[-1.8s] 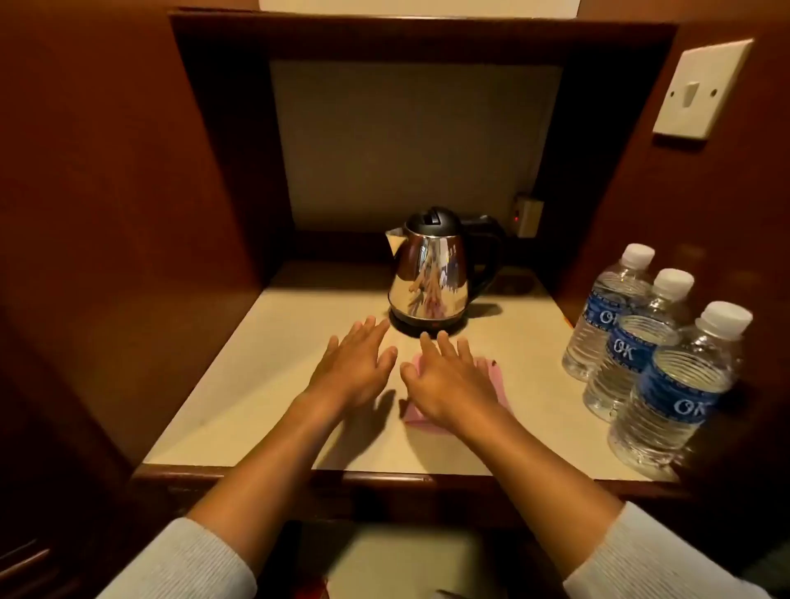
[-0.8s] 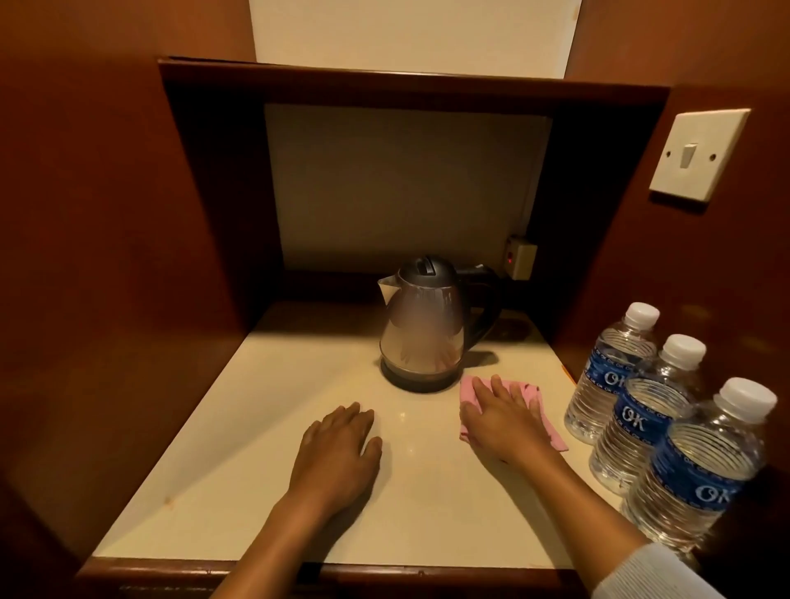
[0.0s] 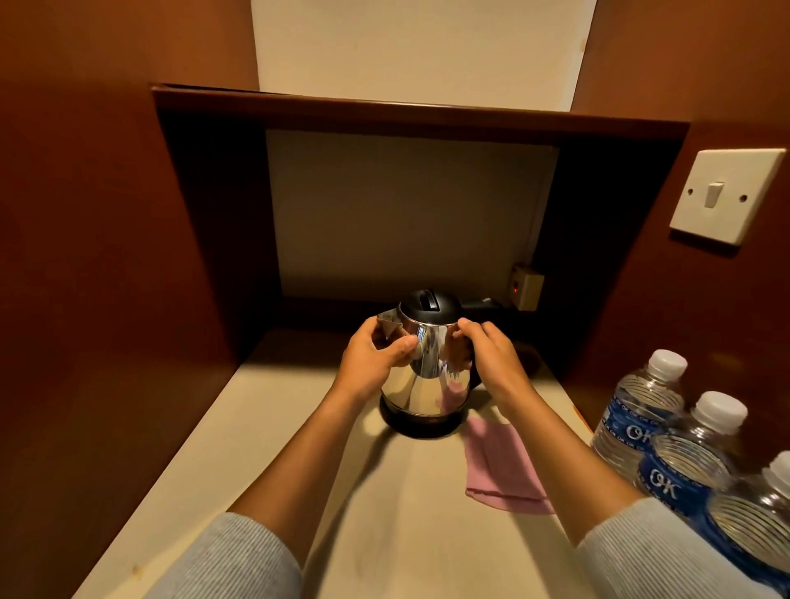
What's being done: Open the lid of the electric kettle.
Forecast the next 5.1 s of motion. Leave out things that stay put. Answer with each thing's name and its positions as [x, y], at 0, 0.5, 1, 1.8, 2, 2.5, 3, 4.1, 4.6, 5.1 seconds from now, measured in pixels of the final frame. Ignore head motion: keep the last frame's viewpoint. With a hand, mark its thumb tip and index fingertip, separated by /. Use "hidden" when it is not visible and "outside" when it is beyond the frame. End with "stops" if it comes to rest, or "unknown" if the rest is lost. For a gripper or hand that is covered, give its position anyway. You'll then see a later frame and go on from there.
steel electric kettle: [426, 367] [414, 411] [402, 449] [409, 451] [406, 455] [419, 455] [412, 456] [405, 459] [394, 465] [402, 463]
white bottle cap: [667, 363] [667, 363] [667, 363] [667, 363] [667, 363] [667, 363] [667, 363] [667, 363] [667, 363] [649, 361]
left hand: [416, 336]/[405, 326] [400, 376]/[390, 357] [382, 422]/[373, 398] [378, 378]/[370, 359] [378, 360]/[384, 350] [453, 421]/[392, 361] [370, 402]/[379, 365] [404, 321]/[414, 320] [314, 277]/[344, 297] [457, 222]/[480, 230]
right hand: [459, 313]/[464, 331] [458, 364]/[474, 361] [438, 416]/[439, 403] [464, 370]/[450, 375] [453, 402]/[435, 410] [452, 362]/[417, 350] [475, 402]/[450, 367] [434, 385]/[432, 347] [356, 355]/[339, 353] [493, 296]/[499, 293]

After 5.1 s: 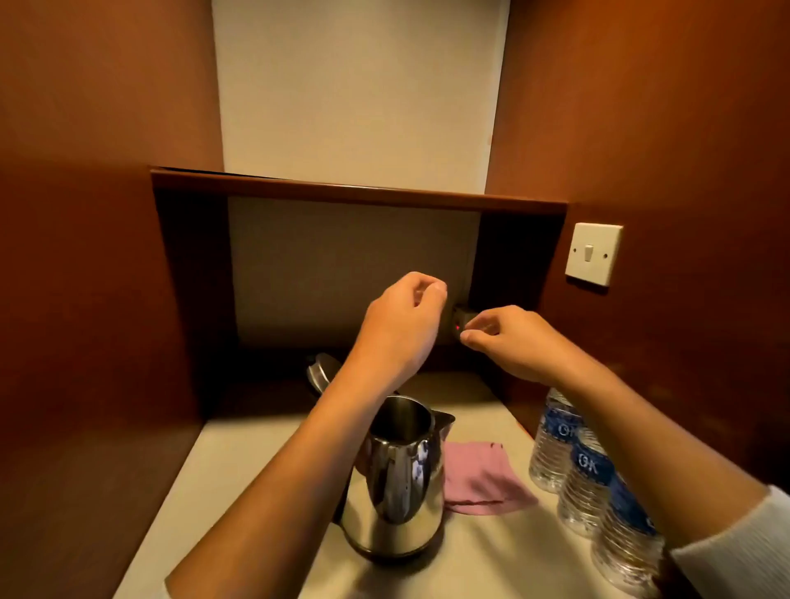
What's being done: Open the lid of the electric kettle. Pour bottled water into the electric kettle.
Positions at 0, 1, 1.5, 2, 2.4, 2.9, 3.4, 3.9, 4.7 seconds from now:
water bottle with blue label: [558, 432] [538, 433] [508, 494] [509, 496] [519, 499] [519, 497] [528, 501] [531, 502] [518, 500]
white bottle cap: [568, 373] [543, 371] [519, 428] [517, 422] [523, 425] [516, 423] [528, 390] [511, 386] [287, 555]
left hand: [434, 281]/[447, 285] [559, 418]/[534, 380] [553, 482]/[510, 430] [542, 475]/[511, 433] [555, 474]/[518, 432] [547, 477]/[513, 430] [549, 477]/[517, 431] [512, 393]/[504, 368] [299, 542]/[289, 526]
right hand: [457, 332]/[458, 330] [531, 366]/[524, 360] [509, 427]/[495, 412] [494, 424]/[506, 418] [501, 420]/[483, 397] [484, 386]/[519, 413] [515, 399]/[499, 390] [498, 372]/[487, 361] [472, 478]/[505, 425]

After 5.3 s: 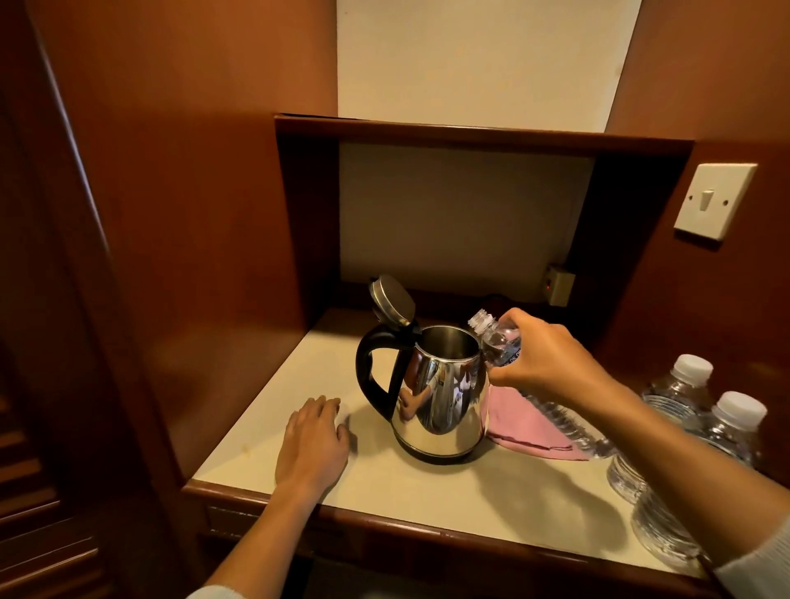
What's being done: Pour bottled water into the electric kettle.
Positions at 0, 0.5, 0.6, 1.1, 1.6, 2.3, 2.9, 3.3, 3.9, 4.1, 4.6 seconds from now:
water bottle with blue label: [541, 383] [552, 367] [559, 360] [577, 342] [577, 337] [575, 331] [576, 328] [576, 327] [572, 326] stops
right hand: [484, 377]/[493, 328] [507, 379]/[501, 324] [510, 374]/[504, 319] [517, 366]/[506, 311] [522, 365]/[507, 312] [521, 360]/[505, 304] [525, 359]/[508, 303] [525, 357]/[507, 301] [523, 358]/[503, 303] stops

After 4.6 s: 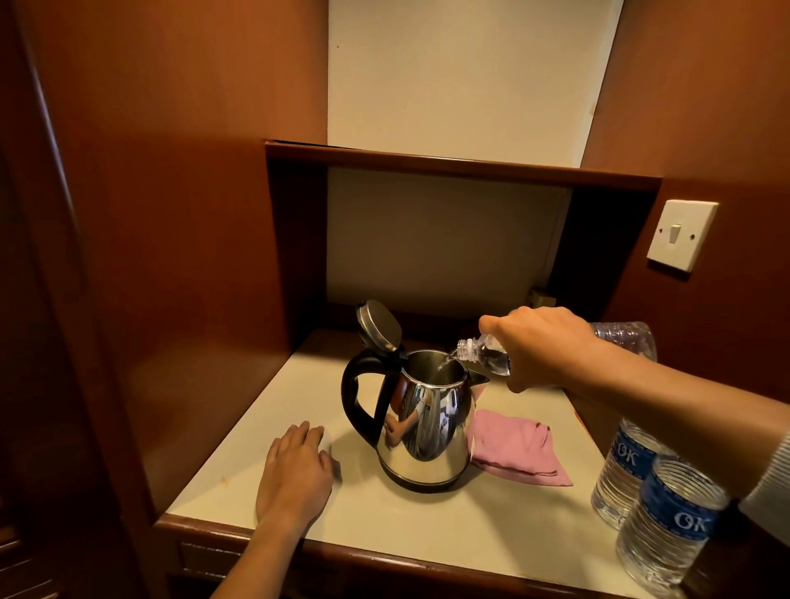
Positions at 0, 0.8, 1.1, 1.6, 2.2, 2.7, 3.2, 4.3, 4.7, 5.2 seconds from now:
water bottle with blue label: [554, 350] [549, 341] [544, 335] [531, 322] [524, 313] [519, 311] [529, 372] [512, 450] [519, 456] [515, 449]
white bottle cap: hidden hidden hidden hidden hidden hidden hidden [346, 421] [495, 359] [538, 365]
left hand: [323, 443]/[320, 418] [322, 443]/[319, 418] [323, 443]/[320, 418] [323, 443]/[320, 418] [323, 442]/[320, 417] [323, 442]/[320, 416] [322, 451]/[311, 429] [357, 422]/[351, 406] [508, 366]/[492, 345] [576, 407]/[512, 340]
right hand: [508, 380]/[484, 325] [507, 372]/[480, 325] [493, 363]/[476, 324] [474, 355]/[460, 318] [473, 331]/[454, 314] [466, 333]/[447, 311] [465, 371]/[477, 327] [467, 435]/[534, 377] [541, 330]/[531, 319] [532, 365]/[518, 353]

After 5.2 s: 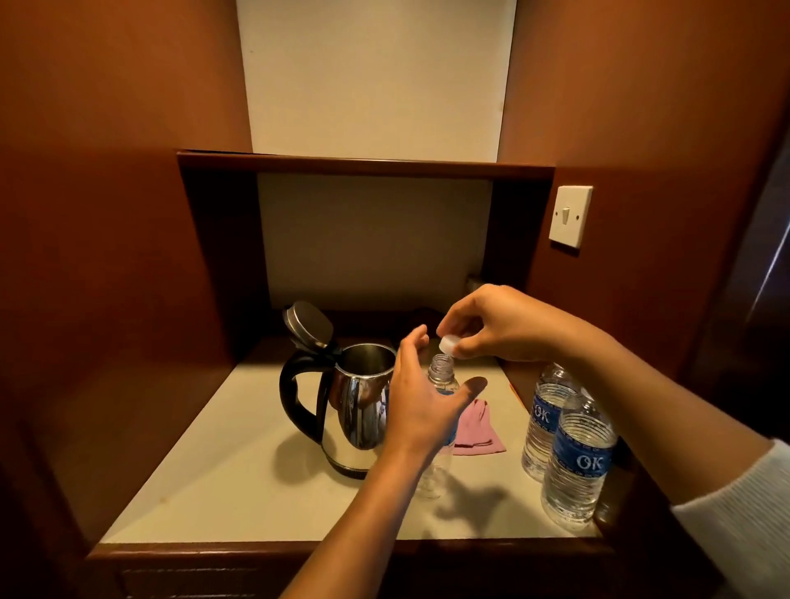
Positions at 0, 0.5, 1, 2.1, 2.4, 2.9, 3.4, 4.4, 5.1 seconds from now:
water bottle with blue label: [438, 424] [439, 422] [441, 421] [437, 422] [437, 421] [489, 365] [537, 366] [541, 376] [541, 376]
water bottle with blue label: [551, 416] [551, 416] [551, 416] [551, 416] [551, 416] [551, 416] [551, 416] [492, 428] [462, 435]
white bottle cap: [451, 345] [440, 358] [445, 360] [443, 367] [444, 366] [505, 320] [541, 329] hidden [548, 333]
white bottle cap: [568, 357] [568, 357] [568, 357] [568, 357] [568, 357] [568, 357] [568, 357] [497, 366] [469, 370]
left hand: [485, 378]/[430, 325] [471, 390]/[444, 367] [472, 391]/[445, 368] [472, 394]/[447, 367] [476, 392]/[451, 369] [500, 373]/[473, 339] [535, 383]/[527, 356] [522, 436]/[481, 385] [499, 447]/[466, 405]
right hand: [444, 345]/[434, 335] [430, 356]/[436, 352] [424, 321]/[453, 334] [421, 350]/[458, 355] [429, 362]/[450, 362] [493, 314]/[513, 318] [540, 332]/[553, 332] [481, 368]/[499, 369] [464, 369]/[463, 363]

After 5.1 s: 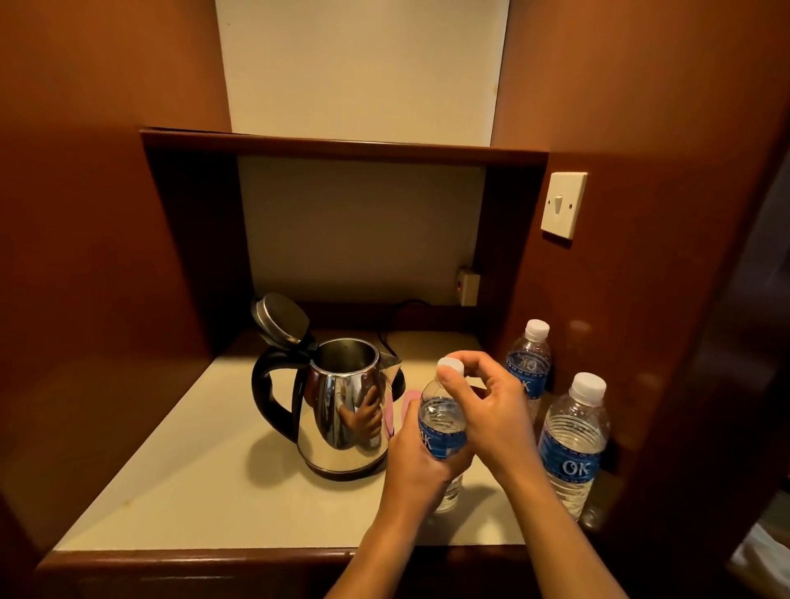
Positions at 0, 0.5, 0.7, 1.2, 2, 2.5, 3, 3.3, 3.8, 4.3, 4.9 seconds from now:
water bottle with blue label: [443, 435] [443, 435] [449, 437] [444, 435] [442, 430] [441, 432] [437, 438] [437, 438] [436, 434] [428, 373] [438, 356]
white bottle cap: [451, 368] [453, 369] [457, 374] [451, 372] [447, 366] [446, 334] [430, 340] [345, 368] [241, 478] hidden hidden
left hand: [481, 448]/[449, 404] [480, 453]/[450, 403] [486, 449]/[455, 401] [483, 450]/[451, 402] [484, 443]/[440, 390] [487, 437]/[443, 384] [430, 352]/[422, 325] [352, 377]/[343, 360] [242, 477]/[237, 472] [276, 445]/[265, 428] [259, 449]/[247, 422]
right hand: [444, 367]/[445, 361] [437, 364]/[449, 360] [461, 363]/[437, 356] [455, 364]/[436, 359] [446, 367]/[414, 354] [435, 339]/[426, 323] [422, 326]/[430, 312] [439, 362]/[440, 353] [403, 430]/[444, 385] [395, 372]/[419, 324] [405, 377]/[403, 318]

